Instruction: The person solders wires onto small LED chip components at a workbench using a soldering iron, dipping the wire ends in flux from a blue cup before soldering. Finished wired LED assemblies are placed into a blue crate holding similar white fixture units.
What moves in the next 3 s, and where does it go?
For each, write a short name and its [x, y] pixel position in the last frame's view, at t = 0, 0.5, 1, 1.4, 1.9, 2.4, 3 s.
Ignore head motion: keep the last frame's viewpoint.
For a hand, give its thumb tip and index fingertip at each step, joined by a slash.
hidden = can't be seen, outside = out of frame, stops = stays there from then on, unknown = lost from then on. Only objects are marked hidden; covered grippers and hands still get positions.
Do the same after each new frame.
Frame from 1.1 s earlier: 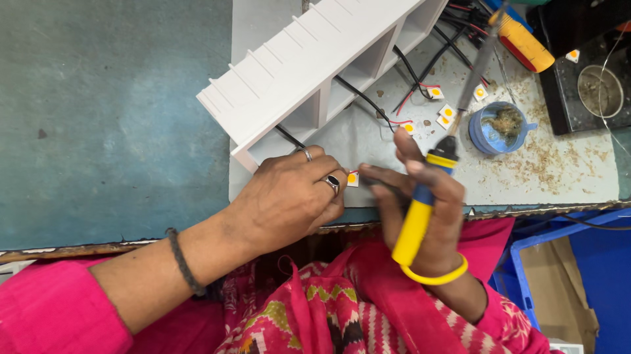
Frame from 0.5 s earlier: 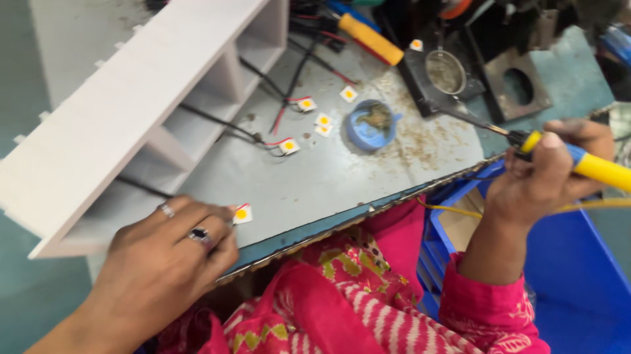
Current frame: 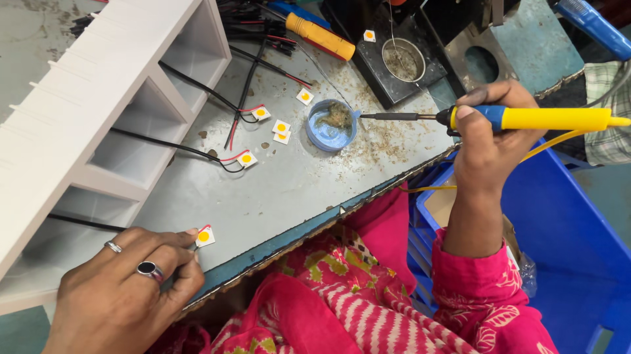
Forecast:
yellow and blue soldering iron: [473, 118] [471, 116] [466, 114] [528, 124] [398, 188] [322, 227] [319, 228]
left hand: [192, 256]/[173, 269] [193, 257]/[172, 270] [189, 260]/[166, 276] [197, 258]/[183, 260] [201, 253]/[188, 256] [201, 254]/[192, 252] [200, 252]/[188, 257]
right hand: [468, 109]/[478, 104] [462, 108]/[469, 108] [457, 105]/[460, 109] [516, 126]/[526, 119] [405, 197]/[406, 175] [308, 222]/[320, 204] [308, 223]/[317, 200]

